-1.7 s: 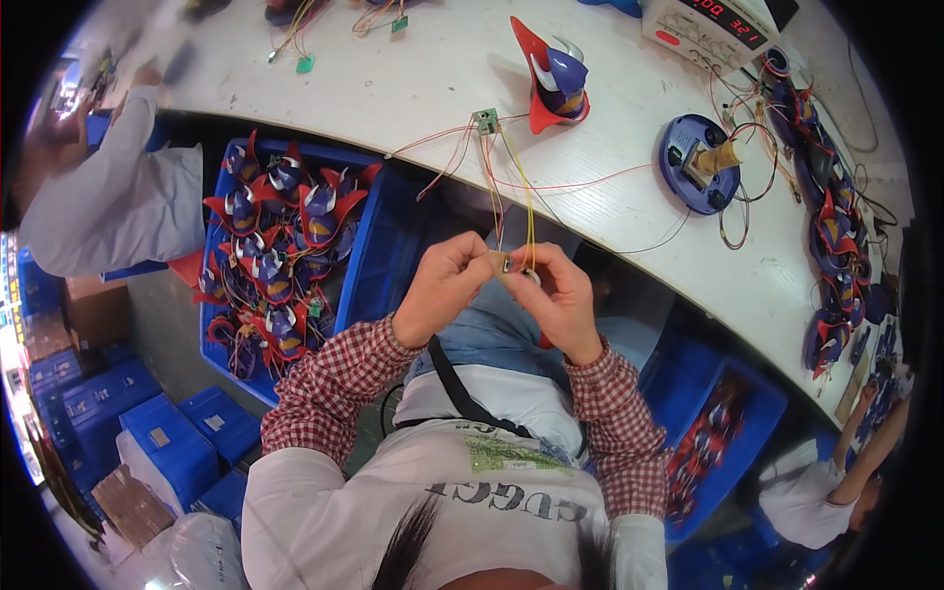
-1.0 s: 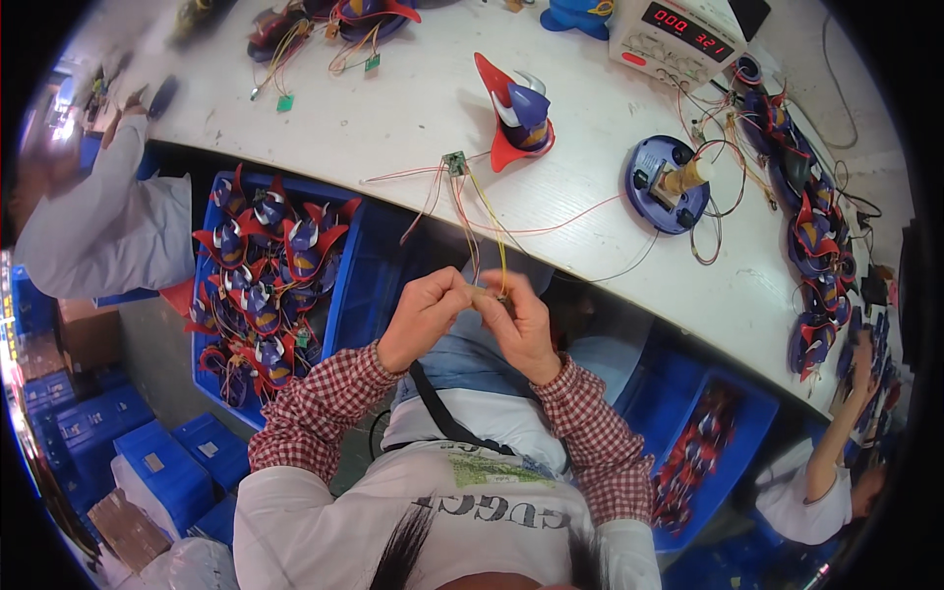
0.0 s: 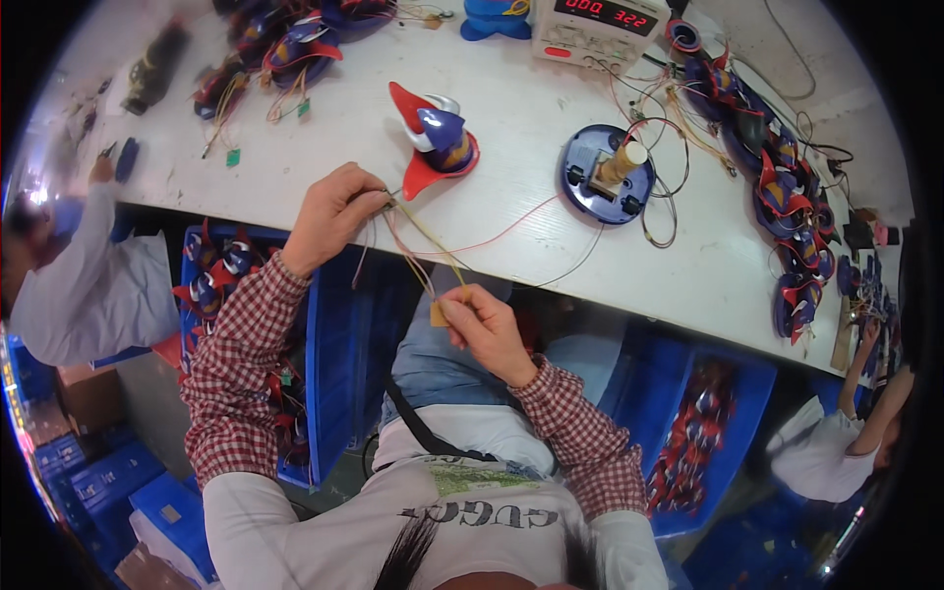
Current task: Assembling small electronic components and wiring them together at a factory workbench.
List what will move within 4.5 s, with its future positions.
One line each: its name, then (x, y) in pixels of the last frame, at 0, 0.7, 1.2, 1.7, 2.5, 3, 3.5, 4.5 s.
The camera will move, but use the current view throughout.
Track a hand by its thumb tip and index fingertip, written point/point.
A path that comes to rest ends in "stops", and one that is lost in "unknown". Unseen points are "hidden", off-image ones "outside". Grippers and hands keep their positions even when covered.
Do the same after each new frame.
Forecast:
small circuit boards with wires: (419, 254) (383, 236) (388, 238) (394, 248) (390, 252) (389, 251) (394, 252) (398, 270)
left hand: (380, 197)/(384, 196) (363, 171)/(366, 168) (361, 170)/(364, 152) (394, 277)/(410, 268) (422, 290)/(430, 290) (425, 292)/(433, 293) (416, 297)/(425, 289) (411, 302)/(420, 295)
right hand: (450, 307)/(442, 306) (386, 284)/(382, 286) (399, 281)/(391, 281) (401, 309)/(399, 290) (403, 189)/(396, 167) (388, 189)/(374, 168) (387, 191)/(382, 171) (441, 332)/(440, 307)

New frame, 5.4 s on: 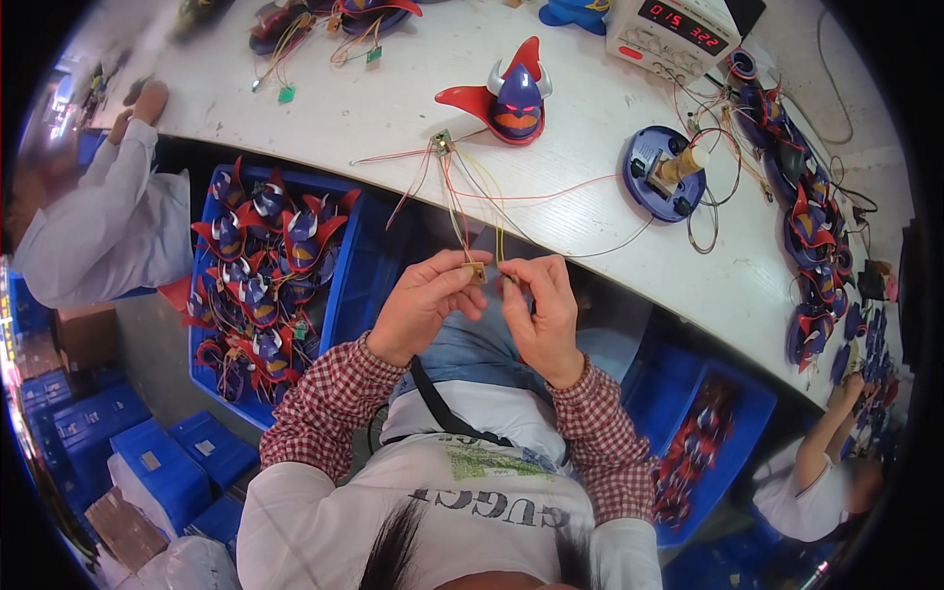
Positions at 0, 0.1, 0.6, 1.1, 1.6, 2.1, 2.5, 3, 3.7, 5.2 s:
purple horned toy head with red collar: (513, 103) (513, 103) (513, 103) (513, 103) (513, 103) (513, 103) (513, 103) (513, 103) (521, 110) (252, 79)
round purple toy base: (662, 174) (662, 174) (662, 174) (662, 174) (662, 174) (662, 174) (661, 180) (664, 170) (664, 170) (308, 45)
small circuit boards with wires: (468, 224) (466, 226) (462, 218) (462, 206) (459, 202) (474, 198) (478, 190) (478, 190) (472, 185) hidden
wired battery test plug: (677, 168) (677, 168) (677, 168) (677, 168) (677, 168) (677, 168) (675, 166) (750, 248) stops
left hand: (469, 271)/(485, 255) (470, 275)/(484, 260) (461, 275)/(466, 258) (469, 259)/(477, 249) (469, 255)/(476, 250) (474, 259)/(478, 228) (652, 225)/(659, 129) (642, 242)/(644, 178) (514, 131)/(485, 107) (271, 80)/(276, 59)
right hand: (510, 287)/(510, 269) (505, 287)/(504, 267) (500, 278)/(505, 256) (492, 278)/(494, 267) (485, 274)/(488, 263) (514, 293)/(528, 268) (660, 173)/(683, 153) (748, 232)/(753, 235) (463, 213)/(473, 183) (491, 116)/(494, 83)

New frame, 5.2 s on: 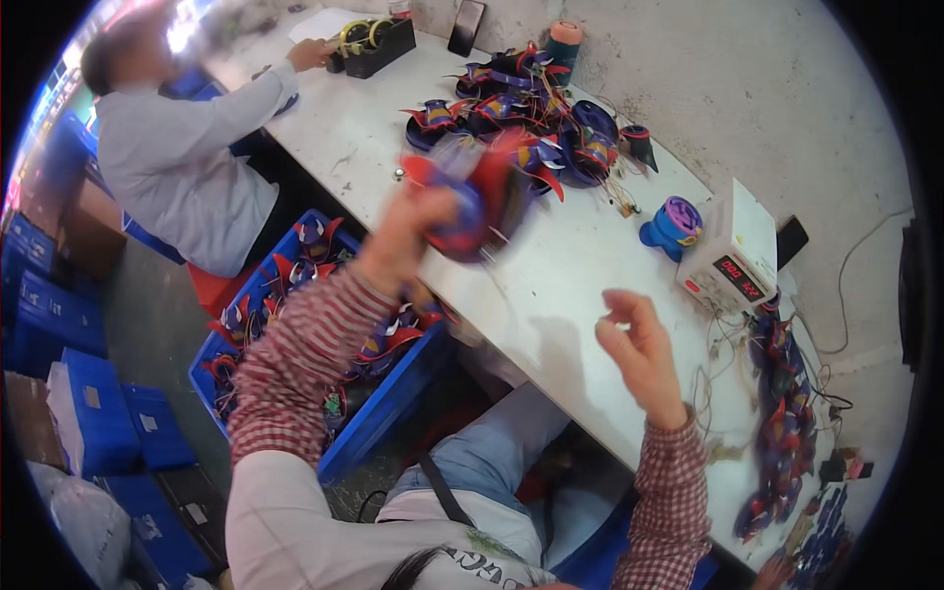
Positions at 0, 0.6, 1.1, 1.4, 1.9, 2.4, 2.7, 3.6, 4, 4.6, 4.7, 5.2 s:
purple horned toy head with red collar: (454, 206) (433, 116) hidden hidden hidden hidden hidden hidden hidden hidden hidden hidden
round purple toy base: (499, 199) (416, 124) hidden hidden hidden hidden hidden hidden hidden hidden hidden hidden
purple horned toy head with red collar: (755, 513) (755, 513) (755, 513) (755, 513) (743, 524) (734, 525) (740, 547) (587, 289) (612, 286) (606, 261) (621, 278) (628, 298)
round purple toy base: hidden hidden hidden (727, 513) (727, 513) (709, 527) (703, 580) (659, 437) stops
small circuit boards with wires: hidden hidden hidden hidden hidden (752, 529) (751, 535) (564, 381) (615, 378) stops
left hand: (453, 205)/(458, 183) (452, 104)/(451, 100) (583, 241)/(598, 225) (765, 431)/(770, 427) (734, 530)/(761, 518) (709, 526)/(740, 527) (712, 561)/(754, 536) (606, 271)/(597, 268) (648, 284)/(610, 266) (631, 230)/(603, 237) (647, 255)/(609, 255) (639, 254)/(606, 266)
right hand: (600, 330)/(607, 301) (593, 422)/(611, 402) (753, 483)/(751, 479) (733, 514)/(740, 507) (762, 525)/(759, 520) (730, 517)/(731, 510) (721, 580)/(724, 567) (674, 449)/(665, 452) (681, 462)/(678, 461) (710, 429)/(712, 434) (720, 428)/(718, 434) (720, 439)/(722, 433)

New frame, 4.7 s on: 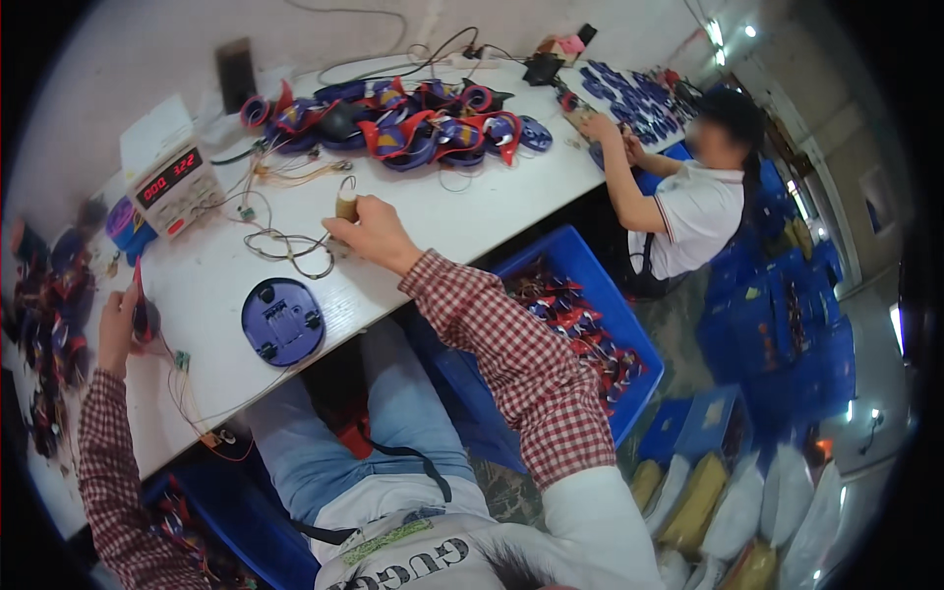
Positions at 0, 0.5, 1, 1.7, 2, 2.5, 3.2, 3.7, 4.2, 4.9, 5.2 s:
wired battery test plug: (344, 218) (290, 257) (278, 309) (282, 314) (286, 310) (286, 310) (279, 308) (270, 290) (252, 250) stops
purple horned toy head with red collar: (142, 316) (157, 315) (143, 333) (143, 333) (143, 333) (143, 333) (143, 333) (143, 333) (149, 319) (211, 337) (269, 329)
small circuit boards with wires: (181, 363) (181, 363) (181, 363) (181, 363) (181, 363) (181, 363) (181, 363) (181, 363) (181, 363) (276, 339) (308, 374)
left hand: (130, 280)/(136, 310) (128, 289)/(144, 316) (257, 323)/(244, 312) (252, 318)/(246, 306) (181, 366)/(178, 350) (205, 476)/(198, 466) (291, 363)/(231, 296) (310, 364)/(251, 294) (174, 329)/(121, 297) (231, 365)/(200, 308) (289, 359)/(247, 301)
right hand: (328, 226)/(346, 223) (292, 257)/(295, 248) (283, 316)/(277, 298) (286, 326)/(277, 313) (317, 327)/(309, 312) (323, 431)/(317, 402) (268, 324)/(273, 301) (258, 295)/(257, 281) (246, 261)/(251, 235) (275, 308)/(264, 286) (289, 303)/(286, 273)

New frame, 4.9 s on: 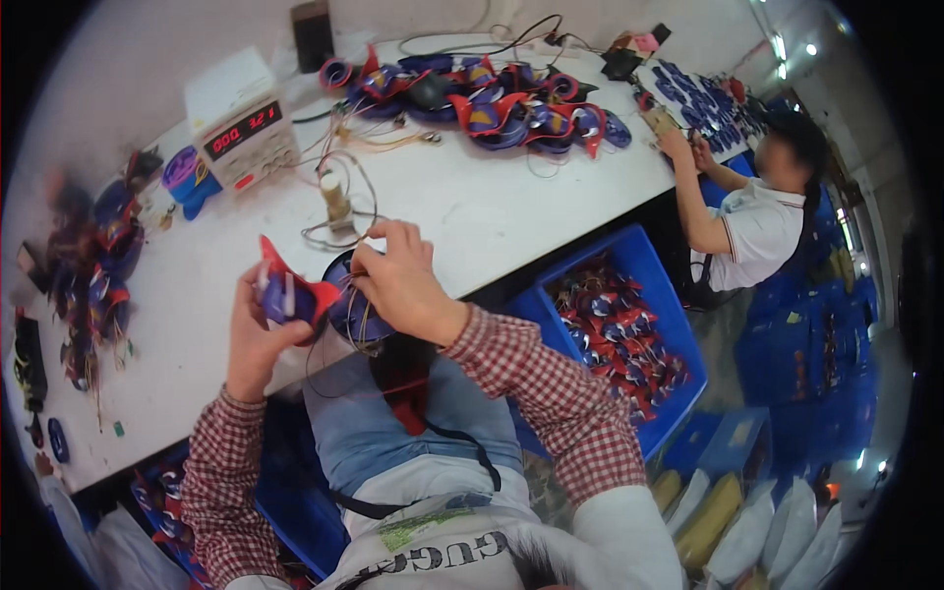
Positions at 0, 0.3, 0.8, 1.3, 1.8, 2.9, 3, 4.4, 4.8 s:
purple horned toy head with red collar: (288, 298) (354, 296) (517, 245) (658, 35) (575, 73) (568, 62) stops
round purple toy base: (356, 295) (377, 270) (502, 225) (646, 34) (570, 79) (575, 68) (575, 68) (575, 68) hidden
small circuit boards with wires: (361, 307) (389, 346) hidden hidden hidden hidden hidden hidden hidden
purple horned toy head with red collar: (562, 87) (562, 87) (562, 87) (562, 87) (562, 87) (564, 94) (563, 94) outside hidden
round purple toy base: hidden hidden hidden hidden hidden (578, 112) (576, 111) outside (653, 38)
left hand: (305, 329)/(273, 266) (369, 328)/(327, 264) (510, 275)/(470, 210) (462, 289)/(456, 256) (468, 300)/(459, 275) (553, 101)/(559, 77) (551, 102)/(557, 79) outside unknown
right hand: (359, 274)/(351, 250) (375, 270)/(374, 239) (523, 254)/(509, 231) (678, 30)/(666, 34) (591, 59)/(591, 72) (572, 101)/(573, 115) (570, 100)/(571, 116) outside (699, 64)/(701, 33)

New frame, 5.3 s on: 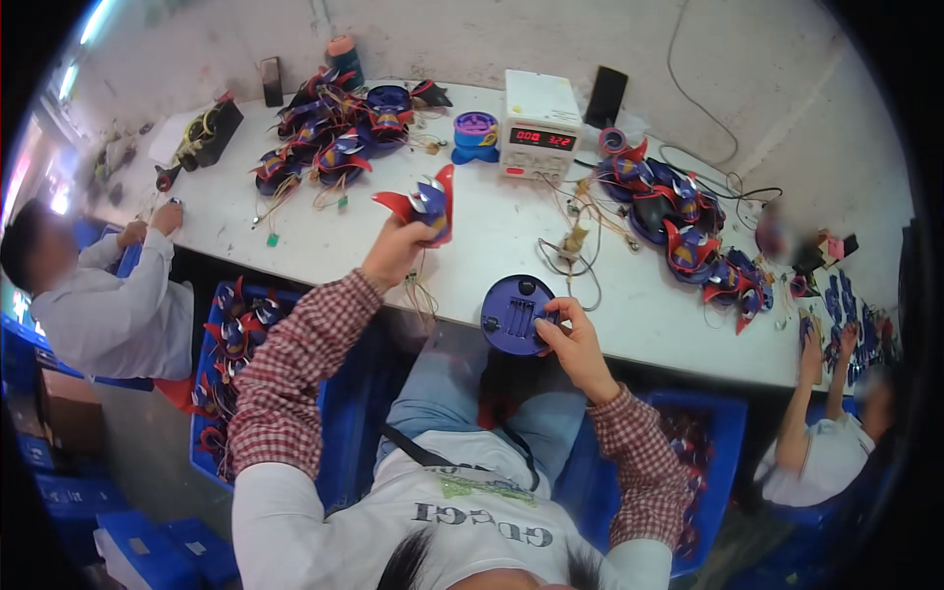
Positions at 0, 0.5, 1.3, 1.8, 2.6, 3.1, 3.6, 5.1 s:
wired battery test plug: (571, 245) (571, 245) (546, 271) (532, 287) (514, 293) (488, 289) (513, 282) (513, 282)
round purple toy base: (519, 314) (517, 283) (519, 285) (519, 289) (512, 282) (501, 278) (514, 282) (514, 282)
small circuit boards with wires: (419, 295) (424, 292) (419, 257) (419, 257) (419, 257) (419, 257) (419, 257) (422, 289)
left hand: (429, 229)/(434, 206) (442, 226)/(437, 205) (494, 273)/(490, 257) (495, 278)/(496, 261) (484, 277)/(489, 263) (466, 271)/(467, 254) (414, 364)/(414, 349) (431, 335)/(438, 331)
right hand: (542, 328)/(545, 309) (551, 296)/(570, 273) (541, 269)/(551, 256) (527, 296)/(532, 276) (501, 305)/(508, 286) (485, 300)/(496, 276) (471, 410)/(472, 392) (454, 346)/(449, 332)

